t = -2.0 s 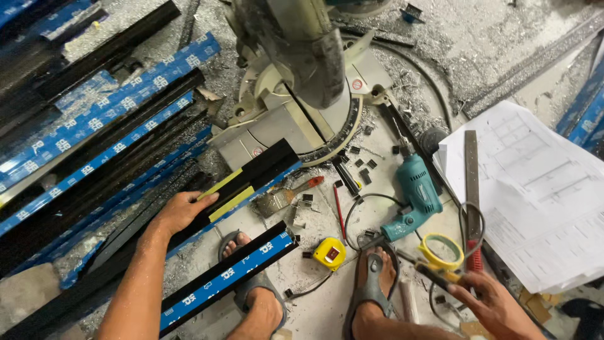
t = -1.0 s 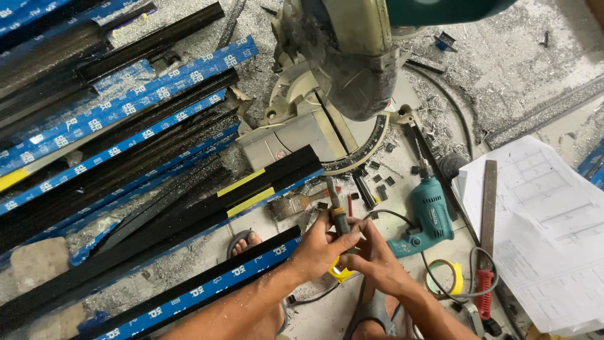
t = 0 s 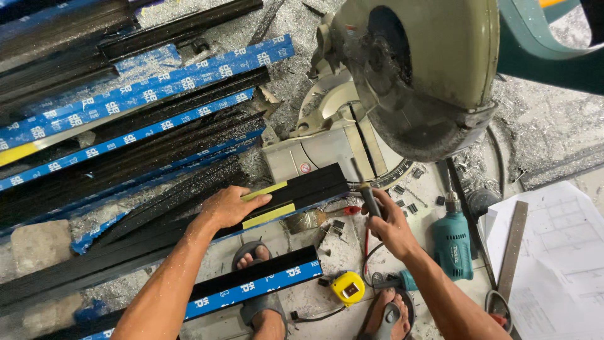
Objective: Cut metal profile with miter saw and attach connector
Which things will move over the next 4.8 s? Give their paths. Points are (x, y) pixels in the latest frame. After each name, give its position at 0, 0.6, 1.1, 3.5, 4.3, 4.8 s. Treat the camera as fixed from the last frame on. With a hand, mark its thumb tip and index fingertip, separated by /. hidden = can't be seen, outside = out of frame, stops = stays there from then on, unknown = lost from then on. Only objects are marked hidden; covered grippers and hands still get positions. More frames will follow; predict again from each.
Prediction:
long black metal profile with yellow tape strips: (184, 231) (183, 230) (184, 230) (184, 209) (177, 205) (176, 205)
pliers with yellow and black handles: (369, 199) (366, 195) (376, 191) (405, 242) stops
left hand: (275, 192)/(250, 191) (276, 191)/(254, 191) (279, 188)/(255, 188) (297, 181)/(265, 145) (289, 182)/(267, 134) (288, 184)/(263, 137)
right hand: (366, 225)/(363, 193) (372, 231)/(367, 195) (376, 221)/(377, 184) unknown

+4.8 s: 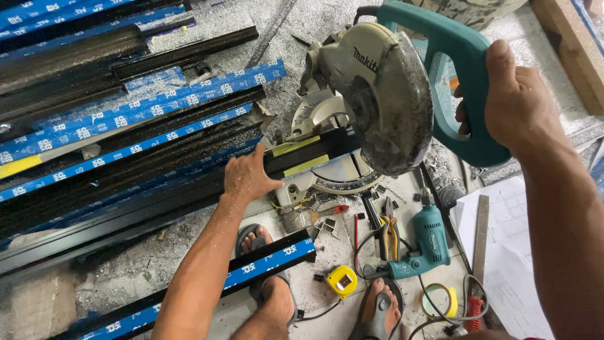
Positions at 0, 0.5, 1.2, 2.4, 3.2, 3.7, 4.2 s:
right hand: (501, 41)/(462, 96) (501, 53)/(458, 104) (499, 69)/(454, 111) (498, 74)/(454, 115) (497, 75)/(453, 117) (496, 79)/(456, 121) (494, 82)/(452, 122)

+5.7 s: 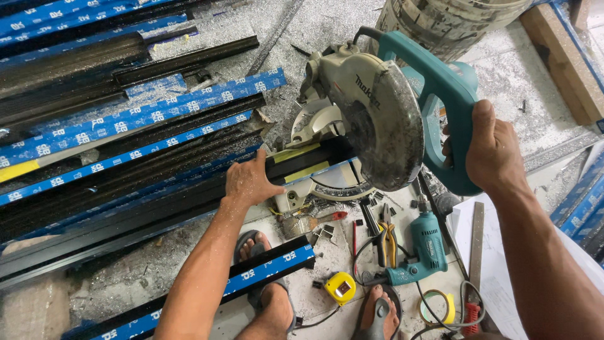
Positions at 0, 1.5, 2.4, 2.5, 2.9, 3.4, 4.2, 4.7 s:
left hand: (287, 190)/(263, 149) (288, 190)/(263, 145) (287, 190)/(262, 145) (286, 190)/(263, 146) (284, 191)/(261, 148) (274, 194)/(259, 163) stops
right hand: (485, 104)/(446, 135) (483, 107)/(444, 148) (484, 107)/(444, 144) (485, 102)/(446, 138) (493, 72)/(452, 114) (491, 78)/(451, 120) (489, 87)/(451, 125) (487, 93)/(449, 137)

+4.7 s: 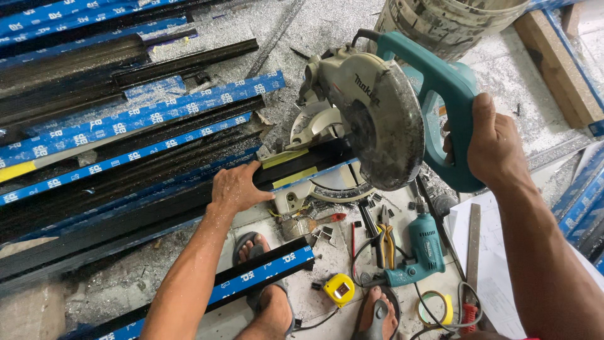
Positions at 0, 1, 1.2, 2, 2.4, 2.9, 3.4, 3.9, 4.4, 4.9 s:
long black metal profile with yellow tape strips: (189, 205) (188, 206) (188, 206) (186, 207) (187, 206) (196, 224) (198, 227) (200, 237) (209, 243) (221, 237)
pliers with yellow and black handles: (385, 234) (385, 234) (385, 234) (385, 234) (385, 234) (385, 234) (387, 231) (397, 230) (388, 224) (392, 226)
Makita miter saw with teal handle: (381, 115) (379, 120) (380, 121) (379, 117) (388, 96) stops
left hand: (274, 195)/(259, 163) (274, 195)/(258, 163) (274, 195)/(258, 163) (274, 195)/(258, 163) (273, 198)/(257, 165) (272, 217)/(255, 182) (274, 210)/(250, 191) (284, 221)/(257, 208) (288, 229)/(262, 216) (279, 219)/(255, 216)
right hand: (484, 96)/(447, 139) (481, 108)/(440, 139) (479, 112)/(442, 139) (480, 101)/(444, 132) (478, 10)/(477, 47) (492, 151)/(507, 119) (376, 257)/(392, 248) (385, 252)/(391, 257) (379, 241)/(382, 243) (379, 240)/(386, 247)

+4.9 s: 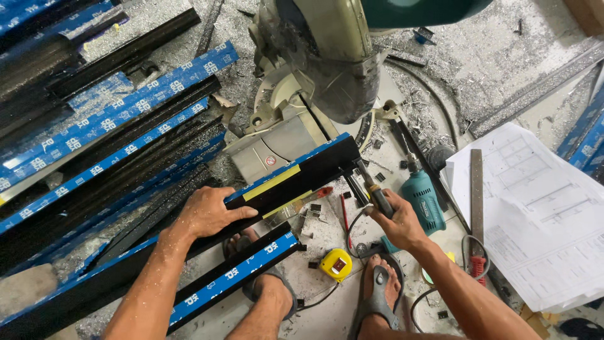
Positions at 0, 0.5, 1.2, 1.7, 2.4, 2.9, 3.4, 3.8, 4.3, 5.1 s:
long black metal profile with yellow tape strips: (193, 240) (177, 243) (173, 236) (173, 240) (172, 245) (175, 247) (162, 250) (169, 250) (165, 250) (159, 244)
pliers with yellow and black handles: (377, 195) (370, 182) (369, 181) (373, 197) (360, 197) (356, 184) (361, 192) (354, 182) (356, 187) (388, 189)
left hand: (253, 209)/(229, 211) (259, 210)/(230, 197) (253, 207)/(228, 197) (254, 209)/(231, 201) (252, 214)/(231, 203) (261, 209)/(235, 203) (252, 208)/(233, 197) (261, 209)/(240, 199) (255, 208)/(237, 196) (252, 171)/(239, 182)
right hand: (365, 212)/(374, 218) (361, 200)/(373, 210) (360, 201)/(367, 206) (365, 218)/(371, 227) (350, 217)/(361, 222) (351, 204)/(361, 215) (351, 209)/(363, 218) (351, 200)/(360, 211) (356, 207)/(364, 215) (382, 208)/(392, 212)

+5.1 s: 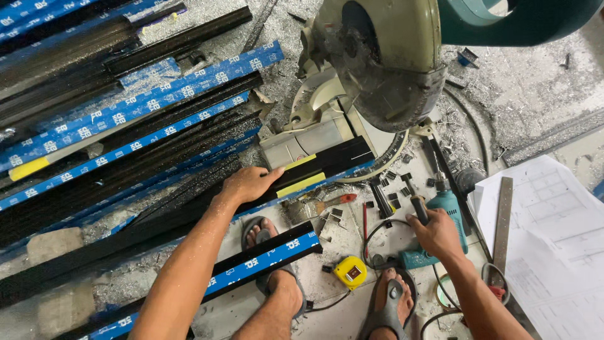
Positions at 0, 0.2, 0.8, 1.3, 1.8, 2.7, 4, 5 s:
long black metal profile with yellow tape strips: (189, 223) (189, 224) (185, 226) (182, 232) (187, 224) (195, 222) (206, 219) (211, 216)
pliers with yellow and black handles: (417, 203) (406, 211) (398, 212) stops
left hand: (287, 166)/(269, 176) (287, 168)/(272, 184) (283, 178)/(277, 185) (279, 177)/(274, 181) (280, 167)/(269, 170) (286, 198)/(274, 176) (282, 199)/(272, 172) (308, 208)/(294, 173)
right hand: (406, 222)/(415, 228) (402, 229)/(415, 227) (316, 164)/(328, 149) (291, 175)/(303, 159) (342, 166)/(356, 148) (336, 214)/(308, 203) (386, 218)/(389, 212) (330, 249)/(331, 221)

